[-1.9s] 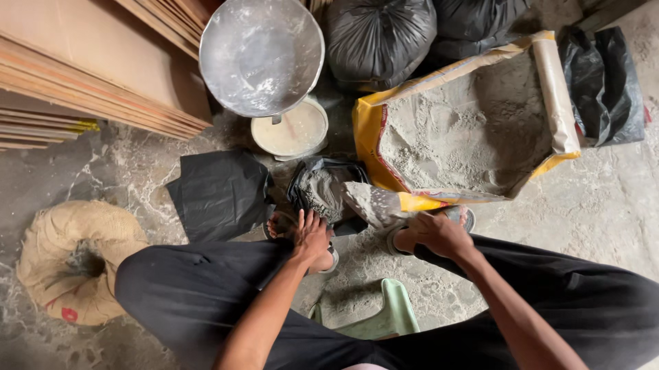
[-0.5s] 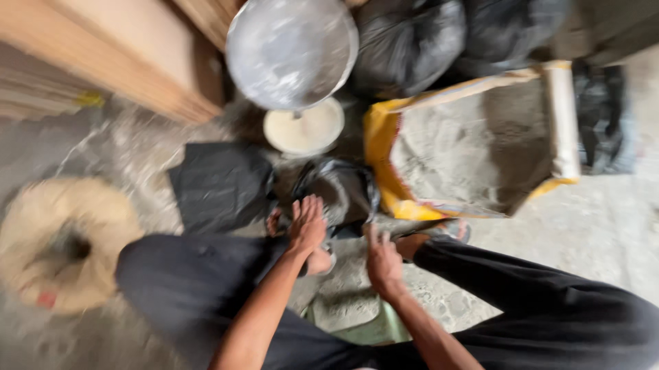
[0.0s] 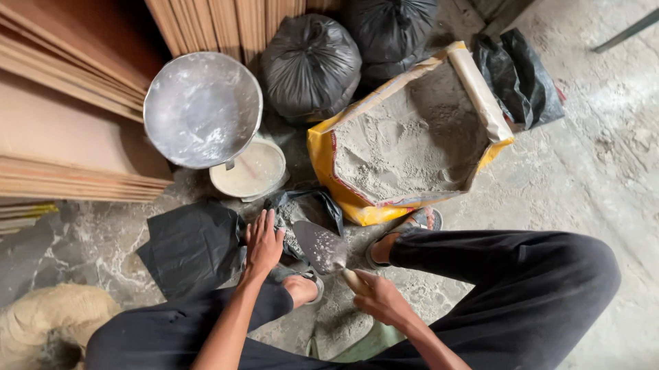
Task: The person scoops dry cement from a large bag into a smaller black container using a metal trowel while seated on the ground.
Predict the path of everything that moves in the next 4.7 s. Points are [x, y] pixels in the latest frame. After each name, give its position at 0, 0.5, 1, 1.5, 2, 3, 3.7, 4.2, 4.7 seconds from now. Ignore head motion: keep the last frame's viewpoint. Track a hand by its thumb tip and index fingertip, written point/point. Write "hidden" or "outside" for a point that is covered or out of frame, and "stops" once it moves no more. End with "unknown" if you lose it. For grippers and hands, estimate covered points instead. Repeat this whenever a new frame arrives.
metal trowel with wooden handle: [328, 254] [414, 186] [399, 161] [395, 127] [370, 151] [373, 177] [361, 171] [397, 176] [387, 161]
left hand: [282, 230]/[271, 211] [353, 175]/[350, 155] [351, 157]/[350, 148] [340, 151]/[338, 136] [345, 165]/[339, 142] [344, 168]/[338, 142] [343, 168]/[337, 142] [348, 162]/[350, 146] [349, 168]/[340, 148]
right hand: [360, 302]/[348, 274] [422, 224]/[425, 234] [397, 197]/[402, 187] [397, 163]/[399, 150] [388, 180]/[379, 164] [391, 189]/[386, 189] [378, 185]/[371, 185] [407, 202]/[407, 193] [398, 186]/[398, 171]

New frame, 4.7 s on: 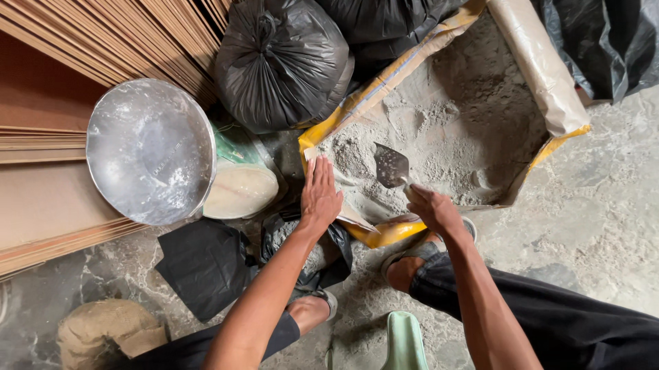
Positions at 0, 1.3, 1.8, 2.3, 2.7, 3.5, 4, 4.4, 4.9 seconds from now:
metal trowel with wooden handle: [394, 172] [380, 263] [303, 298] [309, 271] [301, 279] [306, 275] [317, 298] [374, 304] [425, 186]
left hand: [343, 191]/[330, 164] [311, 270]/[298, 245] [281, 290]/[267, 272] [286, 292]/[273, 273] [286, 291]/[273, 271] [287, 291]/[274, 270] [274, 286]/[260, 268] [300, 254]/[289, 231] [360, 197]/[365, 172]
right hand: [408, 207]/[409, 184] [404, 325]/[402, 295] [335, 342]/[337, 311] [340, 315]/[325, 285] [335, 320]/[321, 298] [340, 314]/[328, 290] [348, 356]/[335, 321] outside/[398, 338] [435, 237]/[438, 211]

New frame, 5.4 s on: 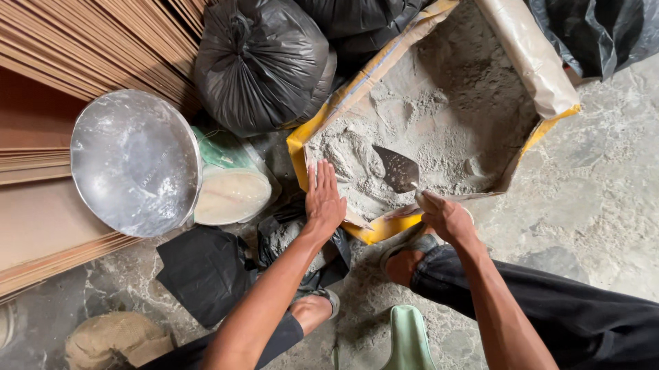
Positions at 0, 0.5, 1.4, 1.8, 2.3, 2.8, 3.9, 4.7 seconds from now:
metal trowel with wooden handle: [402, 174] [378, 179] [396, 216] [351, 278] [309, 261] [345, 282] [368, 150] [380, 172]
left hand: [345, 197]/[331, 168] [343, 196]/[328, 166] [335, 234]/[323, 205] [277, 273]/[265, 252] [276, 283]/[261, 263] [276, 245]/[266, 219] [325, 170]/[316, 138] [332, 183]/[321, 157]
right hand: [423, 217]/[422, 193] [389, 218]/[392, 196] [416, 282]/[416, 252] [388, 342]/[385, 300] [338, 291]/[330, 276] [378, 351]/[379, 309] [383, 190]/[384, 168] [380, 221]/[388, 201]

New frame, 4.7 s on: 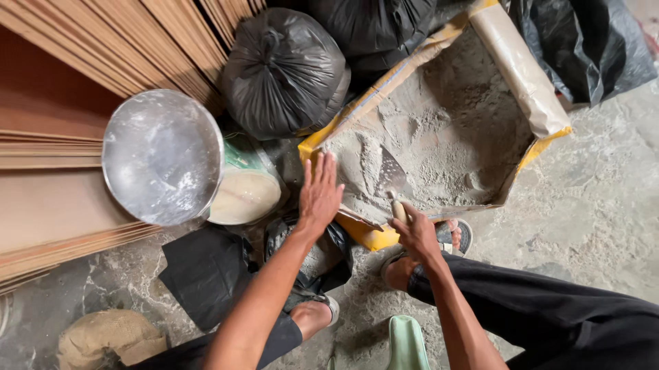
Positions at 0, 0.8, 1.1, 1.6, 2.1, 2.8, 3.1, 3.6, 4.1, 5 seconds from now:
metal trowel with wooden handle: [388, 178] [345, 277] [314, 279] [312, 264] [315, 262] [320, 273] [318, 275] [309, 256] [314, 267] [387, 265]
left hand: [342, 185]/[334, 161] [282, 282]/[268, 261] [284, 285]/[270, 266] [284, 288]/[271, 268] [287, 289]/[273, 268] [288, 289]/[276, 267] [293, 290]/[282, 268] [292, 291]/[279, 269] [293, 288]/[282, 266] [315, 234]/[313, 210]
right hand: [386, 223]/[394, 206] [370, 339]/[370, 309] [347, 323]/[347, 295] [344, 307]/[329, 281] [352, 306]/[335, 279] [360, 313]/[343, 289] [359, 315]/[338, 291] [339, 283]/[326, 265] [341, 305]/[332, 283] [398, 326]/[412, 300]

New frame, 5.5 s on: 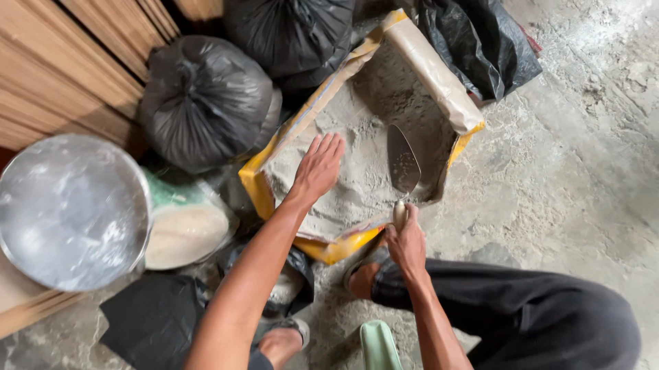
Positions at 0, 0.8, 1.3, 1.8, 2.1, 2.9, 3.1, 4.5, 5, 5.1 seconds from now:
metal trowel with wooden handle: [405, 172] [417, 92] [421, 104] [417, 79] [410, 83] [429, 132] [441, 123] [413, 99] [378, 106] [375, 112]
left hand: [337, 162]/[341, 143] [356, 84]/[365, 59] [354, 81]/[362, 59] [354, 86]/[365, 64] [350, 90]/[359, 67] [346, 95]/[350, 74] [349, 96]/[352, 73] [331, 106]/[337, 84] [325, 119]/[330, 97] [321, 123]/[328, 101]
right hand: [391, 228]/[404, 205] [424, 117]/[425, 97] [428, 124]/[424, 106] [420, 119]/[421, 95] [425, 95]/[414, 80] [419, 171]/[429, 146] [429, 155]/[438, 131] [407, 135]/[410, 115] [391, 151]/[385, 126] [390, 159]/[382, 133]

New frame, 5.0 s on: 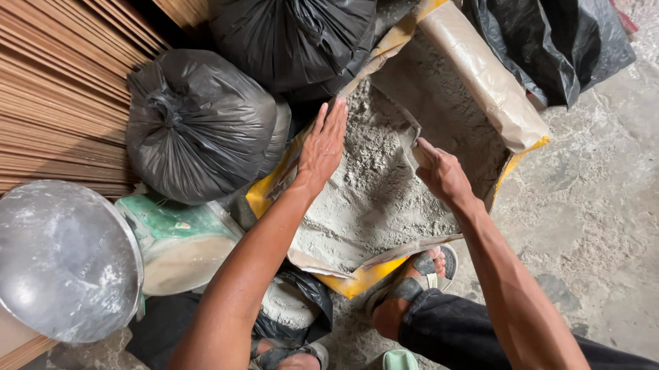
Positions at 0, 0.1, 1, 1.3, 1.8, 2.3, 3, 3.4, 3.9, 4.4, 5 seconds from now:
metal trowel with wooden handle: [407, 117] [403, 124] [435, 183] [405, 193] [367, 212] [369, 240] [369, 255] [365, 317] outside [266, 361] outside
left hand: [340, 136]/[346, 109] [335, 141]/[343, 114] [323, 175]/[330, 147] [308, 184]/[310, 159] [316, 217]/[317, 189] [314, 215]/[309, 187] [309, 242]/[304, 213] [291, 317]/[283, 285] [249, 365]/[235, 343] [265, 366]/[253, 348] [263, 367]/[249, 345]
right hand: [421, 173]/[414, 142] [419, 184]/[411, 150] [422, 240]/[436, 211] [402, 247]/[408, 214] [379, 275]/[379, 241] [390, 290]/[385, 268] [390, 309]/[388, 282] outside/[390, 349] outside outside outside

